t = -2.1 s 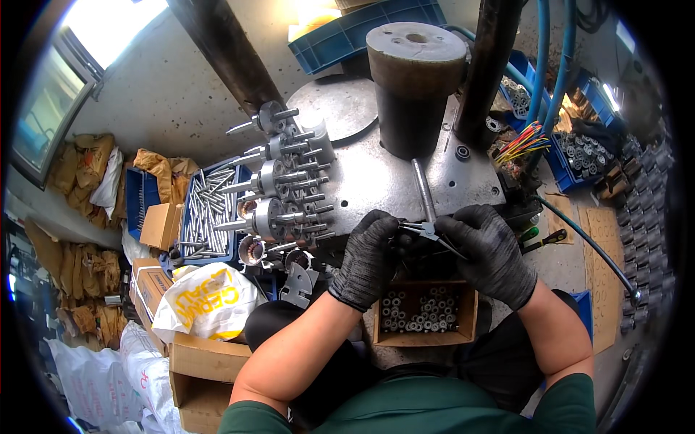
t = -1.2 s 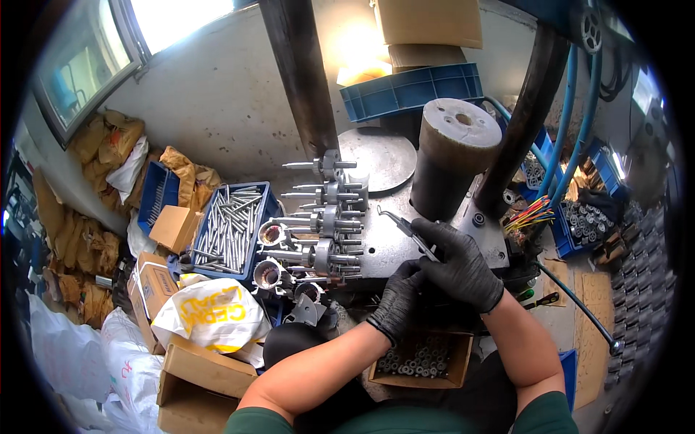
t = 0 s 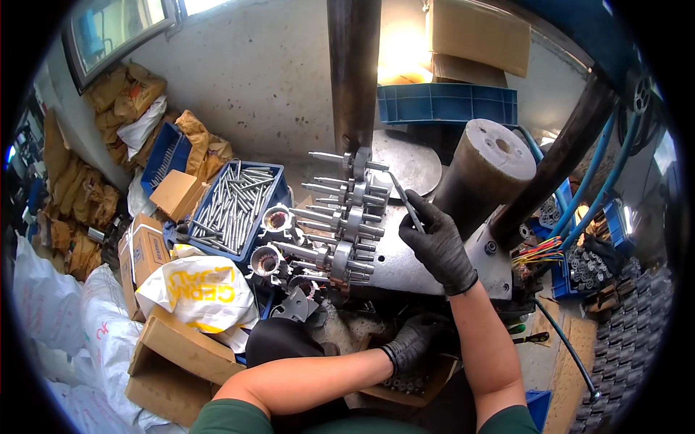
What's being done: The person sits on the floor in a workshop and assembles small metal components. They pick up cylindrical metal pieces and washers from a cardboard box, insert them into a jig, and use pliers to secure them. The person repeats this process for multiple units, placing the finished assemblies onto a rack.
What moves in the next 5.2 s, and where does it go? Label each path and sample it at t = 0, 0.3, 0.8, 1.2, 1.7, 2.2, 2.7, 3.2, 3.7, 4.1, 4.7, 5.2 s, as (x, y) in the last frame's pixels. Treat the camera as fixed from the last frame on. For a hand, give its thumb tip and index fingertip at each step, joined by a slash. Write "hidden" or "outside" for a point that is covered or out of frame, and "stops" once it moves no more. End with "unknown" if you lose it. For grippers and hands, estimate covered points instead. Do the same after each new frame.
metal circlip pliers: (402, 193) (402, 194) (399, 194) (397, 197) (487, 217) (463, 289) (451, 287) (448, 284) (421, 235) (392, 213) (391, 212) (386, 213)
left hand: (446, 325)/(453, 324) (445, 325)/(450, 322) (450, 322)/(454, 320) (446, 311)/(444, 311) (443, 290)/(442, 287) (418, 273)/(417, 271) (426, 273)/(423, 274) (420, 269)/(416, 270) (429, 311)/(432, 298) (433, 335)/(435, 324) (430, 325)/(434, 323) (433, 319)/(436, 315)
right hand: (402, 231)/(404, 195) (401, 229)/(403, 196) (400, 228)/(402, 193) (393, 232)/(388, 204) (494, 242)/(475, 237) (480, 317)/(479, 281) (476, 308)/(467, 281) (474, 303)/(463, 275) (425, 272)/(427, 236) (394, 249)/(396, 215) (397, 250)/(391, 213) (388, 246)/(390, 212)

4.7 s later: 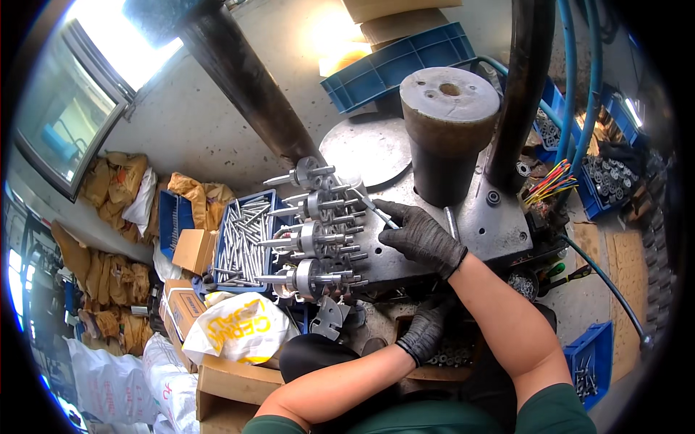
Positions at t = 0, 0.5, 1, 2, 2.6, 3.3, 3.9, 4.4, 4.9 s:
metal circlip pliers: (369, 203) (367, 206) (365, 207) (455, 245) (473, 251) (464, 247) (460, 254) (462, 248) (449, 268)
left hand: (455, 299)/(461, 294) (453, 293)/(458, 287) (448, 293)/(454, 288) (414, 265)/(419, 261) (436, 283)/(436, 271) (430, 283)/(438, 278) (446, 291)/(454, 287) (431, 277)/(435, 271) (412, 266)/(413, 265)
right hand: (386, 239)/(371, 203) (379, 237)/(372, 202) (372, 247)/(368, 212) (459, 295)/(460, 239) (463, 295)/(467, 266) (456, 293)/(456, 271) (457, 290)/(461, 271) (460, 294)/(462, 249) (482, 280)/(460, 256)

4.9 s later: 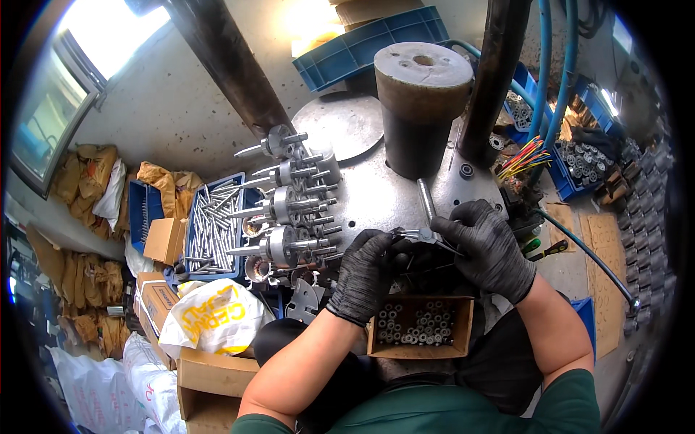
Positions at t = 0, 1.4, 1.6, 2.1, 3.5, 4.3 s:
metal circlip pliers: (427, 235) (349, 189) (352, 186) (344, 185) (432, 233) (424, 248)
left hand: (388, 236)/(389, 235) (425, 276)/(432, 271) (423, 274)/(432, 269) (423, 272)/(427, 267) (388, 242)/(390, 236) (390, 242)/(391, 242)
right hand: (461, 248)/(438, 222) (356, 205)/(355, 196) (358, 203)/(358, 191) (357, 209)/(354, 188) (456, 267)/(446, 225) (455, 262)/(438, 238)

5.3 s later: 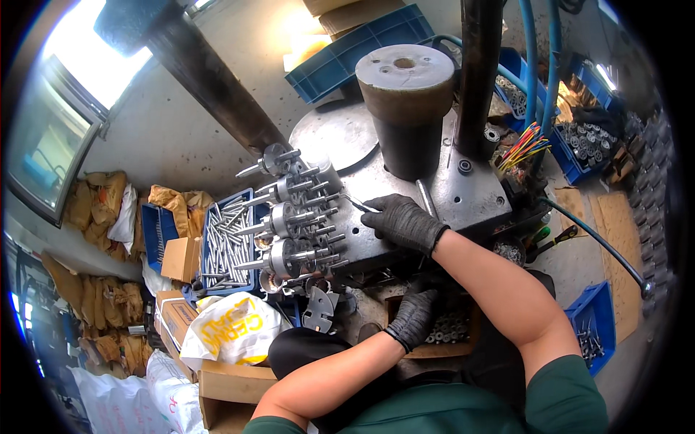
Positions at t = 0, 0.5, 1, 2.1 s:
metal circlip pliers: (357, 204) (358, 201) (355, 204) (440, 189)
right hand: (366, 222)/(368, 210) (368, 217)/(367, 210) (364, 217)/(364, 212) (454, 212)/(449, 186)

